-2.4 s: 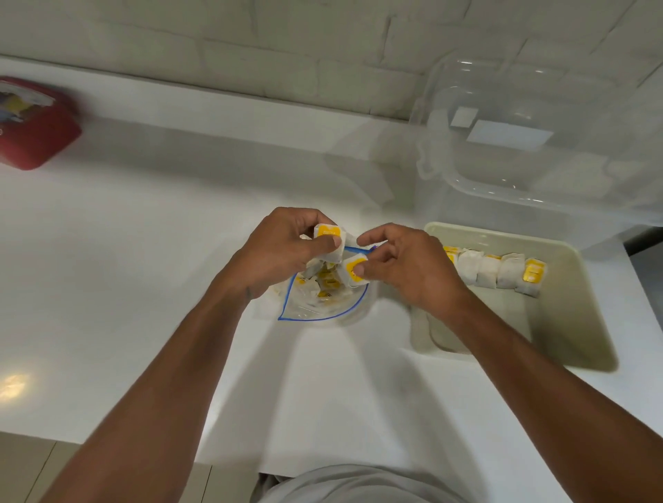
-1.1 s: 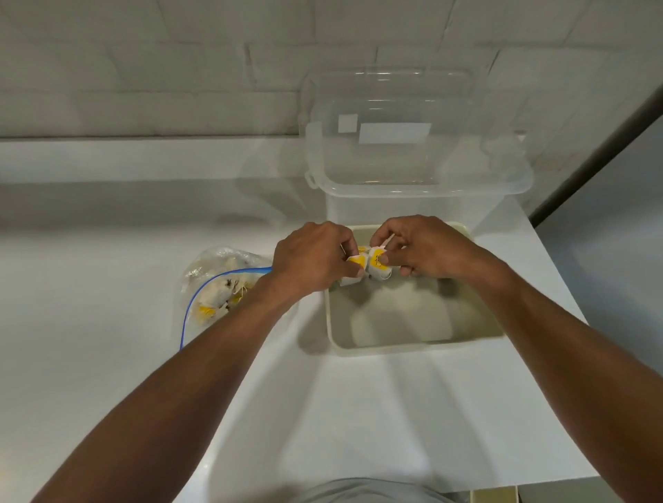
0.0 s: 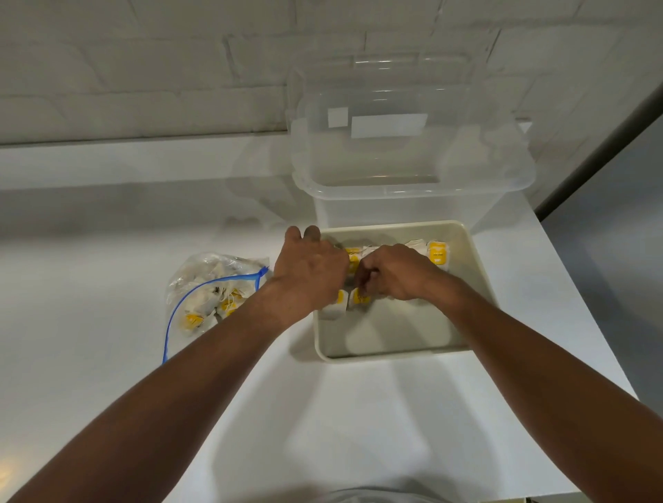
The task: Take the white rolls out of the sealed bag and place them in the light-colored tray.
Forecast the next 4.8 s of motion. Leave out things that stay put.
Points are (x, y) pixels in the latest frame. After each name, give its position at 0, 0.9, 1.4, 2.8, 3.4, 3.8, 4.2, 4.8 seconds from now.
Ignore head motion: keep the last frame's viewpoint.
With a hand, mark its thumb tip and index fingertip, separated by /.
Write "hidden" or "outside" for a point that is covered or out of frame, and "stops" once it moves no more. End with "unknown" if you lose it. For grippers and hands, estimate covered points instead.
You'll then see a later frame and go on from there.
white tea bag with yellow tag: (335, 303) (333, 301) hidden (325, 266) stops
white tea bag with yellow tag: (359, 298) (356, 281) (353, 276) stops
left hand: (333, 276)/(328, 270) (336, 264)/(334, 261) (338, 253)/(331, 256) (259, 282)/(255, 286) (211, 317)/(217, 306) (198, 335)/(205, 334) (188, 315)/(185, 311) (191, 297)/(179, 288)
right hand: (362, 292)/(357, 286) (365, 263)/(356, 255) (363, 260)/(359, 256) (331, 265)/(338, 265) (233, 315)/(218, 305) (238, 310)/(237, 290) (218, 300)/(220, 280) (207, 284)/(211, 276)

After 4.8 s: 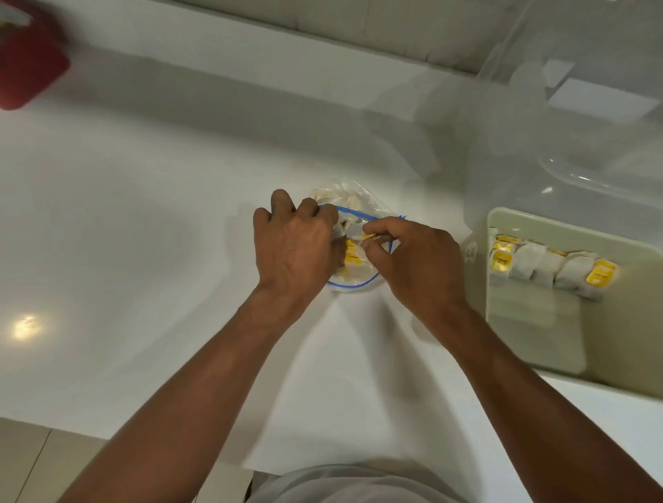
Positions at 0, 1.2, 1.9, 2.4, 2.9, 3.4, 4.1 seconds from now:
white tea bag with yellow tag: hidden (357, 218) (377, 240) (397, 229) (558, 254) (534, 294) (524, 270)
white tea bag with yellow tag: hidden (373, 257) (404, 251) (452, 234) (606, 264) (573, 304) (554, 282)
left hand: (329, 241)/(317, 228) (341, 213)/(367, 197) (389, 228)/(397, 214) (397, 223)/(400, 215) (558, 248)/(567, 243) (546, 273)/(546, 269) (529, 243)/(525, 238)
right hand: (366, 236)/(365, 226) (381, 242)/(371, 234) (391, 227)/(394, 223) (444, 233)/(449, 231) (610, 263)/(610, 255) (571, 299)/(580, 296) (557, 275)/(564, 270)

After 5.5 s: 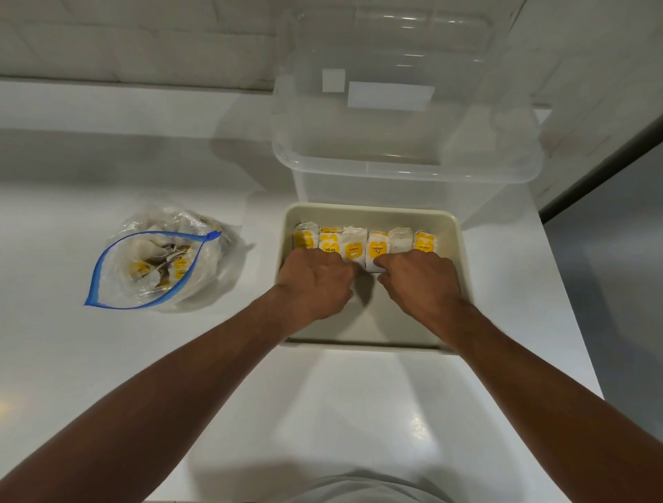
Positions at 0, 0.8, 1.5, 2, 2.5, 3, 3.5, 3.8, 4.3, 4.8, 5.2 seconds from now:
white tea bag with yellow tag: hidden hidden hidden hidden hidden hidden (155, 271) (175, 261) (168, 262) (174, 252) (164, 254)
white tea bag with yellow tag: hidden hidden hidden hidden hidden hidden hidden hidden hidden (152, 262) (126, 255)
left hand: (358, 280)/(357, 258) (361, 269)/(350, 253) (147, 268)/(152, 269) (152, 306)/(147, 309) (146, 306)/(141, 306) (158, 287)/(154, 281) (142, 275)/(142, 261) (153, 296)/(161, 283) (162, 286)/(164, 284) (133, 257)/(138, 260) (127, 253)/(117, 258)
right hand: (379, 266)/(376, 257) (366, 252)/(369, 256) (207, 271)/(204, 272) (182, 280)/(201, 282) (171, 275)/(182, 272) (174, 268)/(184, 270) (164, 257)/(162, 261) (181, 259)/(178, 239) (173, 258)/(173, 243) (183, 244)/(175, 240) (166, 248)/(164, 242)

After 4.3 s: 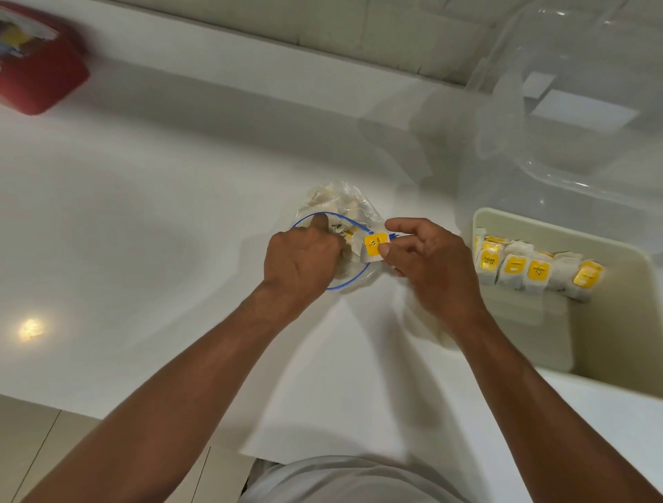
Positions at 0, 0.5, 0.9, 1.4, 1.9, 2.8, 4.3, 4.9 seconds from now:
white tea bag with yellow tag: (375, 246) (382, 237) (380, 238) (384, 242) (411, 246) (554, 278) (585, 288) (581, 287)
white tea bag with yellow tag: hidden (348, 241) (344, 232) (343, 221) (384, 224) (530, 264) (561, 283) (563, 285)
left hand: (320, 263)/(323, 261) (333, 233)/(333, 236) (346, 230)/(334, 233) (339, 223)/(354, 198) (379, 214)/(399, 201) (542, 252)/(570, 241) (573, 278)/(581, 261) (565, 271)/(570, 261)
right hand: (381, 243)/(384, 228) (391, 230)/(390, 225) (383, 233)/(385, 227) (389, 230)/(385, 224) (417, 240)/(419, 234) (579, 277)/(593, 274) (624, 282)/(614, 279) (629, 289)/(621, 280)

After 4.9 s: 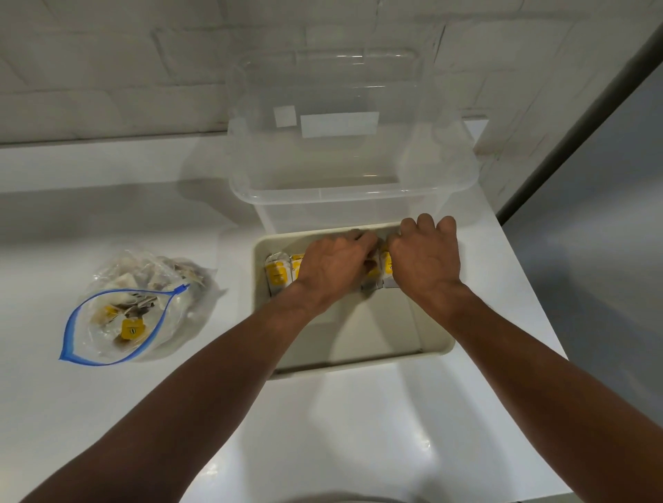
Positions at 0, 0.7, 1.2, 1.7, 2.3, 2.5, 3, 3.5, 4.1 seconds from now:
left hand: (361, 263)/(361, 253) (376, 304)/(366, 287) (345, 310)/(337, 285) (335, 297)/(324, 283) (228, 312)/(230, 300) (160, 328)/(170, 316) (119, 330)/(127, 310) (123, 332)/(129, 322) (114, 324)/(118, 305)
right hand: (410, 261)/(405, 255) (394, 271)/(385, 271) (362, 281)/(354, 281) (337, 278)/(338, 275) (256, 302)/(254, 303) (199, 314)/(191, 315) (136, 328)/(139, 319) (142, 327)/(154, 306) (143, 302)/(148, 305)

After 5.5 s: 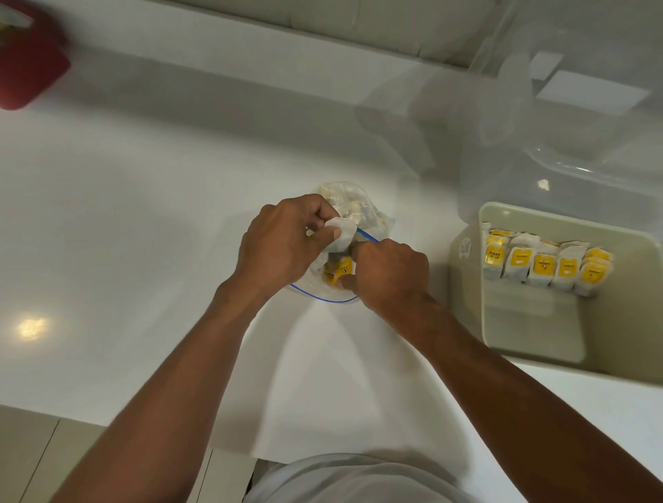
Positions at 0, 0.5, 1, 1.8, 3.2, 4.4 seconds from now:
white tea bag with yellow tag: (341, 233) (338, 228) (342, 232) (366, 247) (481, 270) (486, 274)
white tea bag with yellow tag: (343, 270) (356, 250) (367, 256) (403, 252) (504, 282) (497, 273)
left hand: (337, 227)/(333, 222) (334, 218)/(331, 217) (338, 225)/(337, 219) (357, 239)/(372, 239) (488, 243)/(489, 240) (498, 231)/(494, 235)
right hand: (344, 263)/(355, 253) (350, 245)/(356, 227) (363, 254)/(368, 217) (414, 252)/(414, 245) (510, 273)/(515, 269) (512, 246)/(518, 247)

